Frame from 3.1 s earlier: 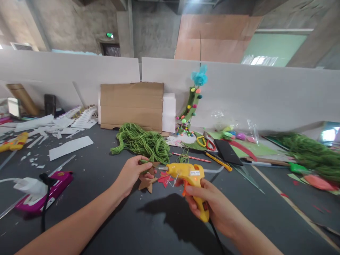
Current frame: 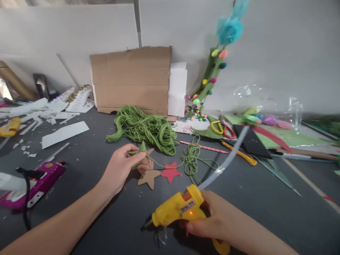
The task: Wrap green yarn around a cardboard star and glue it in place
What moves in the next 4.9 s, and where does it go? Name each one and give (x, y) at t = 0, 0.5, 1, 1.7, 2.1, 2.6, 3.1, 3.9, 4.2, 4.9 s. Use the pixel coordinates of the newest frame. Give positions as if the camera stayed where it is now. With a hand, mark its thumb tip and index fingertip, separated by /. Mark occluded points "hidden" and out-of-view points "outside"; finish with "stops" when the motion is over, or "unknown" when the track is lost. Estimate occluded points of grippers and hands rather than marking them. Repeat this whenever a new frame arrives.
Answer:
yellow hot glue gun: (186, 208) (197, 209) stops
cardboard star partly wrapped in green yarn: (142, 157) (164, 170) (166, 174) (169, 178) (172, 182) (173, 182) (170, 176) (174, 186) (169, 178) (172, 179)
loose strand of green yarn: (192, 159) (192, 159) (198, 158) (197, 159) (198, 161) (197, 161) (198, 164) (201, 163) (198, 164) (198, 166)
left hand: (149, 152)/(142, 155) (169, 164)/(161, 165) (171, 170)/(163, 171) (172, 171)/(167, 174) (177, 177)/(172, 179) (176, 177)/(170, 179) (173, 174)/(168, 175) (180, 179)/(171, 182) (171, 172)/(166, 174) (173, 176)/(170, 178)
right hand: (191, 228)/(184, 222) (196, 192)/(205, 194) (185, 182)/(178, 185) (191, 186)/(185, 195) (199, 191)/(194, 199) (192, 192)/(188, 203) (184, 196)/(175, 199) (195, 196)/(191, 203) (187, 201)/(182, 206) (187, 204)/(171, 195)

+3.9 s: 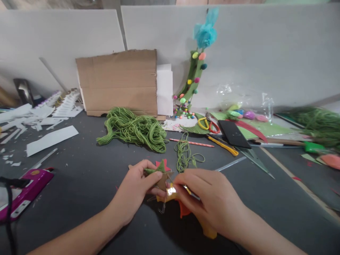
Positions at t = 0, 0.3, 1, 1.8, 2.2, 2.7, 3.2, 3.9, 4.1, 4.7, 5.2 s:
cardboard star partly wrapped in green yarn: (161, 178) (156, 172) (159, 172) (167, 191) (167, 198) (163, 184) (155, 171) (156, 176) stops
left hand: (166, 172)/(158, 175) (158, 166)/(153, 168) (160, 169)/(157, 172) (174, 196)/(174, 192) (174, 205)/(171, 198) (168, 186)/(163, 180) (158, 169)/(153, 172) (162, 173)/(157, 175) stops
right hand: (177, 184)/(176, 192) (174, 191)/(169, 197) (172, 193)/(159, 187) (175, 181)/(176, 190) (179, 184)/(180, 193) (170, 180)/(170, 179) (168, 186)/(163, 190) (170, 187)/(163, 186) (170, 187)/(163, 184) (170, 188)/(163, 187) (171, 191)/(163, 182)

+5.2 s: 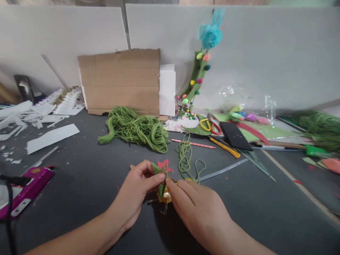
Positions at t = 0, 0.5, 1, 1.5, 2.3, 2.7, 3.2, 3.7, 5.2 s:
yellow hot glue gun: (166, 197) (166, 197) (166, 197) (166, 197) (166, 197) (166, 197) (166, 197) (166, 197) (194, 172)
cardboard star partly wrapped in green yarn: (161, 177) (164, 181) (162, 178) (167, 189) (166, 188) (158, 172) (156, 169) (136, 144) (143, 163)
loose strand of green yarn: (185, 157) (185, 157) (185, 157) (185, 155) (185, 149) (185, 147) (185, 148) (185, 153) (185, 153)
left hand: (167, 174)/(160, 175) (169, 177)/(168, 175) (165, 174)/(164, 171) (172, 185)/(168, 185) (172, 188)/(169, 188) (162, 167)/(160, 168) (160, 163)/(165, 165) (138, 142)/(142, 142) (149, 159)/(148, 162)
right hand: (174, 192)/(165, 184) (176, 193)/(164, 184) (174, 196)/(168, 194) (170, 186)/(174, 199) (174, 178)/(173, 187) (168, 169)/(167, 176) (174, 164)/(167, 167) (211, 144)/(208, 146) (183, 181)/(180, 183)

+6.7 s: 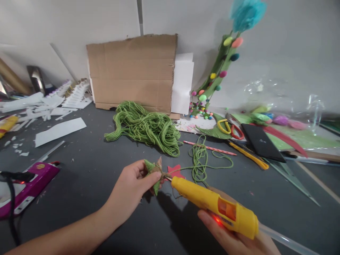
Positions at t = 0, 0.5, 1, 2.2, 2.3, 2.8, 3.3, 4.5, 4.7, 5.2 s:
yellow hot glue gun: (219, 206) (221, 193) (197, 219) (200, 221) stops
cardboard star partly wrapped in green yarn: (156, 174) (149, 163) (143, 156) (162, 174) (160, 172) (169, 194) (166, 184) (168, 193) (166, 189) (161, 177)
loose strand of green yarn: (200, 160) (200, 160) (200, 160) (202, 154) (201, 154) (200, 152) (200, 152) (200, 151) (201, 151) (201, 156)
left hand: (161, 171)/(159, 176) (155, 160)/(153, 163) (149, 152)/(149, 155) (167, 170)/(171, 173) (165, 169)/(170, 170) (177, 194)/(173, 194) (168, 183)/(163, 195) (173, 194)/(170, 198) (169, 189)/(163, 198) (164, 175)/(161, 180)
right hand: (200, 213)/(195, 200) (204, 205)/(198, 201) (195, 236)/(207, 248) (173, 179)/(176, 181) (172, 181)/(174, 184) (178, 188)/(175, 198) (180, 186)/(181, 198) (178, 185)/(180, 196) (176, 185)/(181, 199) (178, 189)/(172, 195)

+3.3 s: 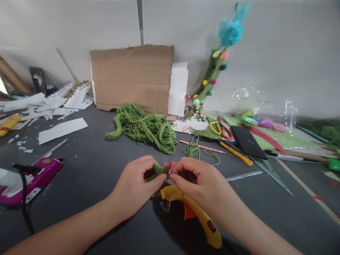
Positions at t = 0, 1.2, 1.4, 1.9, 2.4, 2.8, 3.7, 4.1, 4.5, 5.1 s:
cardboard star partly wrapped in green yarn: (162, 173) (163, 180) (162, 177) (157, 167) (157, 166) (162, 179) (156, 165) (163, 177) (160, 175) (157, 165)
left hand: (164, 173)/(159, 182) (167, 180)/(165, 184) (164, 177)/(159, 184) (160, 165)/(157, 170) (161, 164)/(158, 167) (169, 181)/(165, 181) (159, 163)/(158, 167) (167, 175)/(162, 176) (166, 174)/(165, 177) (161, 164)/(158, 167)
right hand: (173, 174)/(173, 184) (172, 174)/(173, 182) (170, 174)/(174, 184) (171, 175)/(166, 181) (168, 180)/(164, 186) (170, 171)/(168, 177) (168, 177)/(161, 182) (166, 177)/(165, 187) (175, 175)/(175, 184) (168, 179)/(165, 189)

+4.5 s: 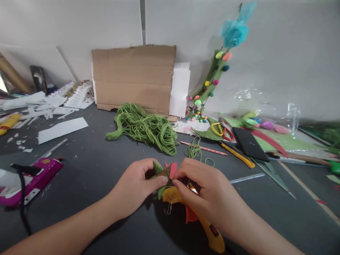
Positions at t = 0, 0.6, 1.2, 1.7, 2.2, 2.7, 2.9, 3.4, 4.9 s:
cardboard star partly wrapped in green yarn: (163, 177) (159, 167) (164, 178) (158, 165) (157, 164) (165, 173) (163, 170) (155, 163) (167, 181)
left hand: (168, 176)/(168, 179) (164, 166)/(161, 169) (168, 177)/(166, 181) (162, 163)/(158, 166) (161, 162)/(158, 164) (167, 172)/(162, 178) (166, 168)/(162, 175) (161, 159)/(158, 164) (171, 182)/(168, 183)
right hand: (178, 177)/(179, 187) (171, 182)/(168, 192) (178, 177)/(178, 186) (172, 177)/(168, 184) (168, 181)/(165, 191) (180, 164)/(180, 169) (181, 164)/(181, 169) (171, 183)/(167, 194) (175, 178)/(176, 188)

